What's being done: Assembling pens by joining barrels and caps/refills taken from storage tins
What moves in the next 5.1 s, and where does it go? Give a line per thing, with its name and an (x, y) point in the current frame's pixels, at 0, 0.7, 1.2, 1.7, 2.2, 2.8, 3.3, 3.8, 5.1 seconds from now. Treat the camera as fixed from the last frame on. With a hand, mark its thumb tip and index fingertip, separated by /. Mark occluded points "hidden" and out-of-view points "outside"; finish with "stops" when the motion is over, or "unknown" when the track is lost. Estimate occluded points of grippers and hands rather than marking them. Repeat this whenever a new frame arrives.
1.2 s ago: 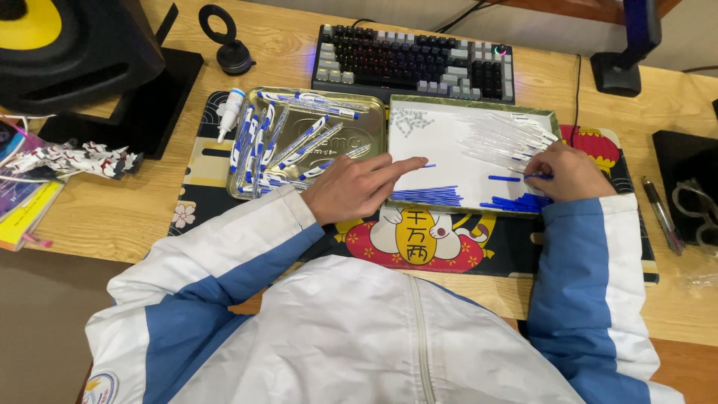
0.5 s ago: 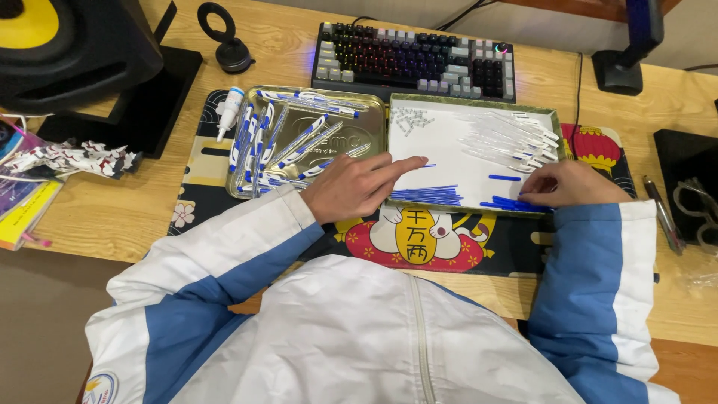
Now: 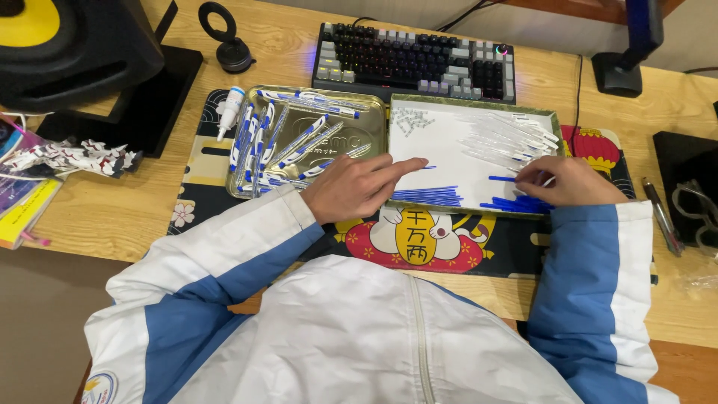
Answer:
thin blue ink refill: (408, 169) (409, 170) (409, 171) (418, 180) (442, 160) (436, 175) (424, 186) hidden hidden
short blue pen part: (503, 178) (502, 177) (506, 196) hidden hidden hidden hidden hidden hidden
left hand: (394, 176)/(423, 159) (395, 177)/(423, 160) (394, 177)/(423, 161) (397, 184)/(427, 170) (372, 150)/(398, 139) (387, 128)/(408, 122) (390, 118)/(409, 114) (392, 107)/(393, 118) (421, 176)/(472, 134)
right hand: (521, 190)/(518, 179) (502, 187)/(497, 170) (499, 193)/(508, 188) (435, 182)/(428, 176) (485, 163)/(476, 157) (444, 187)/(435, 171) (444, 192)/(438, 194) (445, 194)/(441, 196) (448, 173)/(452, 162)

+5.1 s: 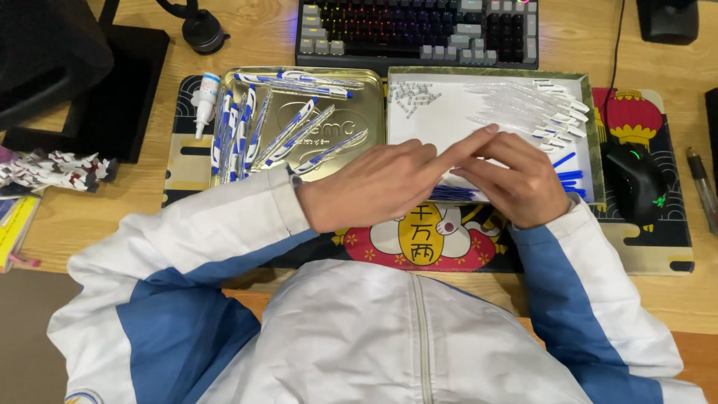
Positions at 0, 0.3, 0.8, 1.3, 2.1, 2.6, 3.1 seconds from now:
clear pen barrel: hidden (528, 104) (537, 113) (536, 121) (549, 101) (546, 97) hidden
blue and white pen: (300, 135) (300, 135) hidden hidden (329, 129) (353, 154) (387, 188)
left hand: (424, 177)/(485, 131) (383, 165)/(392, 135) (340, 146)/(343, 121) (327, 148)/(341, 123) (331, 147)/(341, 128) (345, 142)/(341, 136) (390, 200)/(389, 185)
right hand: (456, 170)/(461, 157) (556, 118)/(555, 106) (567, 120)/(567, 107) (563, 129)/(567, 112) (581, 106)/(582, 95) (589, 101)/(577, 96) (428, 198)/(414, 165)

